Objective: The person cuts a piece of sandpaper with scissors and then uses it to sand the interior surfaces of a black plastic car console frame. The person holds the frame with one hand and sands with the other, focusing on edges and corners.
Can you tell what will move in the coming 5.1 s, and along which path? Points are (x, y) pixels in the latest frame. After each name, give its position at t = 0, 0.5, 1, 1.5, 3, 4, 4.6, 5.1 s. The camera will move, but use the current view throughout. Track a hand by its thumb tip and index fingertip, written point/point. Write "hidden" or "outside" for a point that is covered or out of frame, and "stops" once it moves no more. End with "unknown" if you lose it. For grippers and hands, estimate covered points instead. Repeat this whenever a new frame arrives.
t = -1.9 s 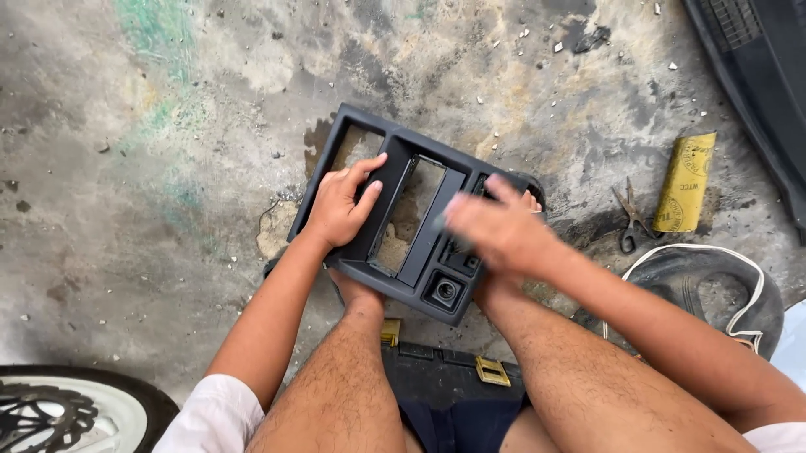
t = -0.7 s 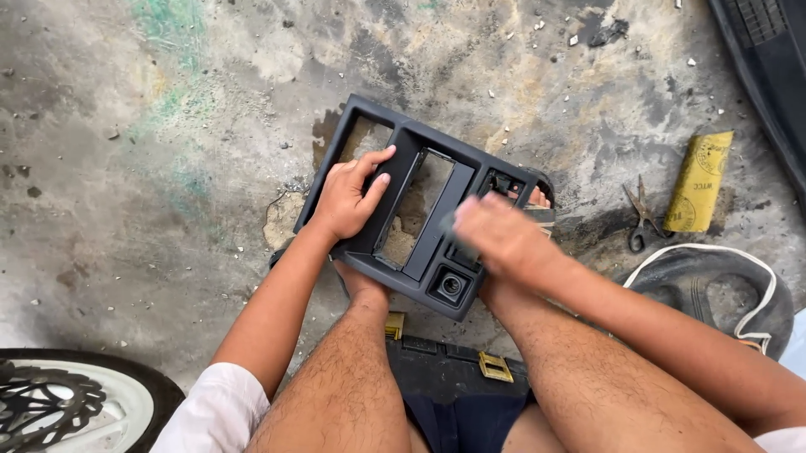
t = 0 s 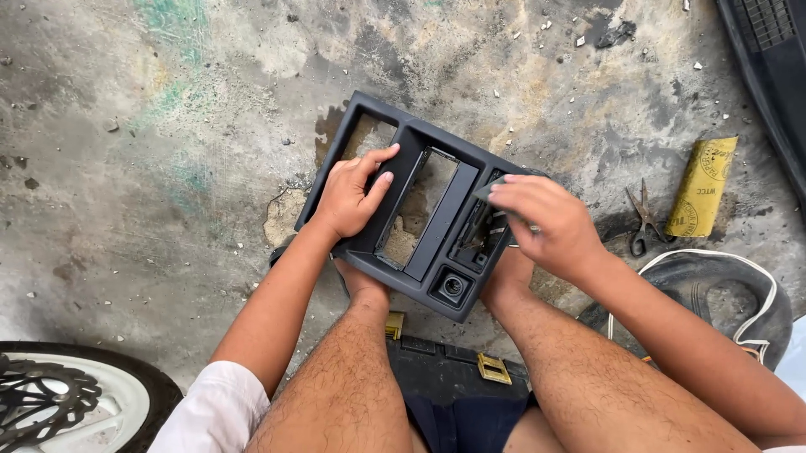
folded gray sandpaper piece: (491, 195) (465, 233) (453, 249) (455, 252) (464, 229) (462, 241) (460, 253) (471, 226)
black plastic car console frame: (418, 205) (420, 206) (421, 205) (421, 205) (417, 208) (435, 202) (435, 202) (427, 212)
left hand: (389, 177)/(397, 150) (389, 177)/(397, 150) (387, 177)/(396, 149) (390, 176)/(397, 148) (388, 179)/(396, 152) (369, 146)/(351, 110) (404, 166)/(393, 119) (411, 181)/(402, 136)
right hand: (502, 209)/(484, 200) (471, 240)/(457, 231) (454, 255)/(441, 244) (452, 249)/(440, 236) (466, 252)/(453, 238) (474, 266)/(452, 252) (473, 275)/(447, 260) (477, 251)/(454, 230)

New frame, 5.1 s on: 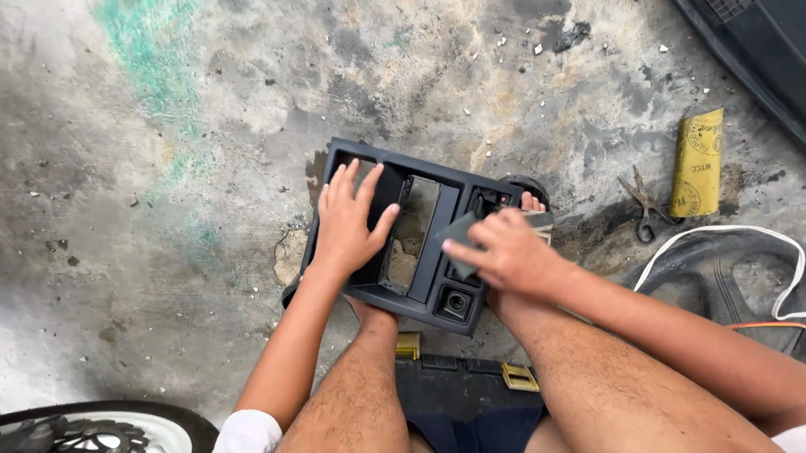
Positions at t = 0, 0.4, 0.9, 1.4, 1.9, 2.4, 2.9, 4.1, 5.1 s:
folded gray sandpaper piece: (461, 240) (457, 249) (445, 277) (442, 272) (452, 255) (459, 232) (485, 214) (440, 275) (444, 261)
left hand: (395, 208)/(380, 168) (391, 216)/(385, 175) (390, 215)/(388, 179) stops
right hand: (471, 264)/(446, 247) (467, 265)/(439, 255) (460, 302)/(436, 288) (462, 294)/(431, 287) (467, 279)/(444, 266) (466, 256)/(450, 242) (490, 202)/(476, 213) (461, 296)/(431, 277) (459, 283)/(427, 260)

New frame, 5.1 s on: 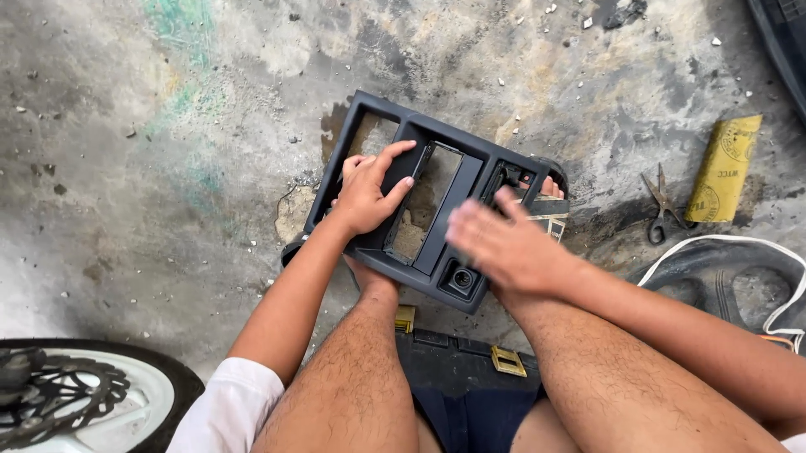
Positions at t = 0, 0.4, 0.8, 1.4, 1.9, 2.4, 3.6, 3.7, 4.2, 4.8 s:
folded gray sandpaper piece: (461, 235) (477, 203) (457, 238) (450, 252) (451, 254) (467, 226) (503, 164) (538, 111) (553, 119) (553, 127)
left hand: (409, 183)/(412, 146) (411, 180)/(415, 144) (411, 183)/(414, 146) (408, 179)/(413, 145) (410, 182)/(414, 146) (409, 184)/(411, 148) (408, 182)/(413, 148) (409, 180)/(413, 148) (417, 178)/(423, 147) (501, 205)/(508, 153)
right hand: (473, 260)/(444, 233) (486, 224)/(454, 194) (474, 262)/(441, 236) (472, 272)/(441, 253) (469, 276)/(439, 254) (480, 240)/(451, 213) (510, 176)/(488, 149) (548, 134)/(534, 102) (580, 130)/(551, 119) (568, 134)/(549, 118)

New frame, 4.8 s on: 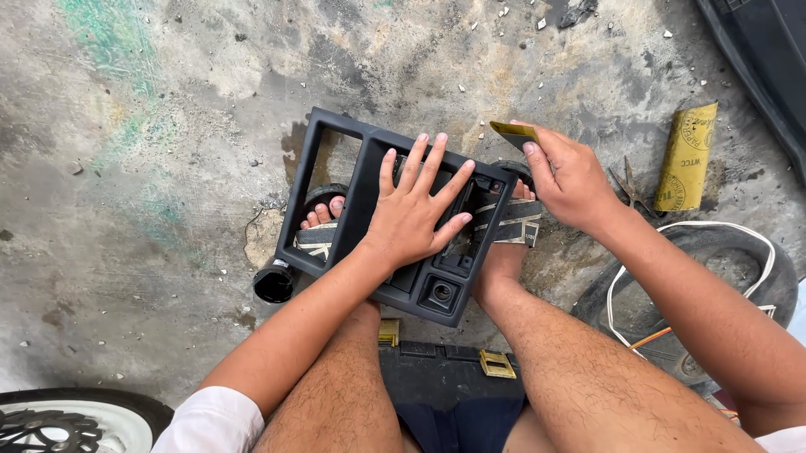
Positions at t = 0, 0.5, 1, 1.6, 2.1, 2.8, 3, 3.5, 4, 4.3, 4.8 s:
folded gray sandpaper piece: (514, 135) (477, 169) (475, 163) (478, 164) (489, 144) (478, 160) (480, 159) (481, 163) (478, 168) (468, 177) (463, 176)
left hand: (471, 215)/(473, 162) (414, 187)/(397, 138) (388, 206)/(359, 151) stops
right hand: (530, 141)/(509, 126) (487, 201)/(464, 175) (464, 181)/(465, 171) (464, 179)/(463, 172) (478, 160)/(480, 154) (468, 177)/(469, 170) (472, 177)/(472, 168) (473, 179)/(472, 170) (473, 182)/(467, 169) (465, 194)/(457, 184) (462, 194)/(456, 185)

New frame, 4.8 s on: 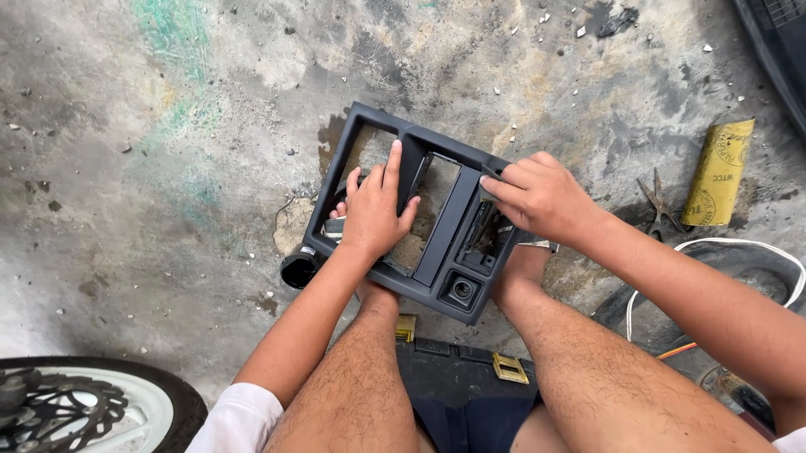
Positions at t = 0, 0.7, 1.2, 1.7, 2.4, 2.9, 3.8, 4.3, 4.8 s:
folded gray sandpaper piece: (495, 176) (499, 171) (504, 161) (500, 164) (495, 174) (496, 177) (538, 125) (545, 146) (539, 152)
left hand: (416, 199)/(397, 143) (416, 199)/(397, 143) (417, 201)/(397, 146) (417, 199)/(397, 143) (418, 196)/(399, 140) (417, 199)/(396, 144) (416, 199)/(396, 144) (481, 207)/(482, 154) (502, 221)/(507, 167)
right hand: (493, 194)/(487, 185) (493, 188)/(489, 179) (503, 171)/(501, 164) (495, 178)/(493, 171) (494, 188)/(492, 182) (494, 190)/(491, 184) (529, 140)/(527, 135) (533, 157)/(526, 141) (530, 161)/(522, 148)

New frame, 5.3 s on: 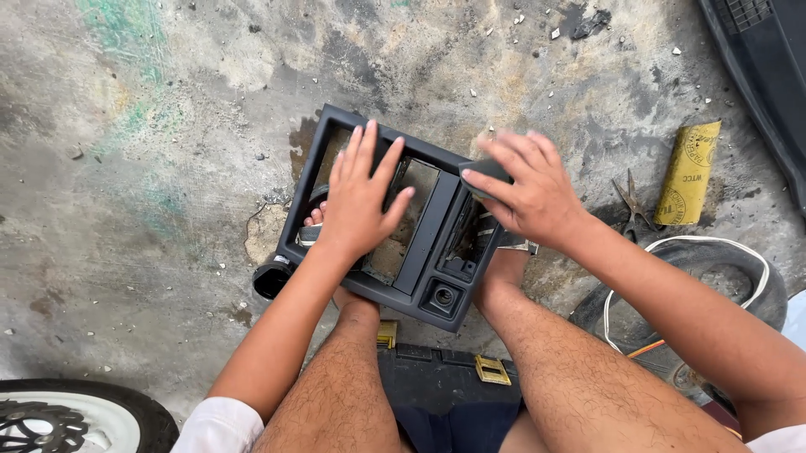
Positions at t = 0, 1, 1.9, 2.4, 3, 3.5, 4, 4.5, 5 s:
folded gray sandpaper piece: (486, 176) (461, 230) (465, 212) (474, 202) (519, 141) (503, 199) (488, 216) (488, 230) (491, 232)
left hand: (412, 191)/(403, 140) (392, 217)/(364, 150) (392, 212)/(367, 149) (393, 218)/(367, 151) (392, 217)/(366, 152) (468, 217)/(469, 195) (463, 214)/(457, 218) (477, 208)/(472, 221) (479, 228)/(479, 224)
right hand: (473, 192)/(463, 174) (471, 239)/(443, 211) (476, 225)/(448, 196) (482, 229)/(467, 189) (519, 143)/(513, 123) (505, 195)/(491, 184) (478, 223)/(474, 220) (489, 230)/(474, 233) (493, 232)/(478, 236)

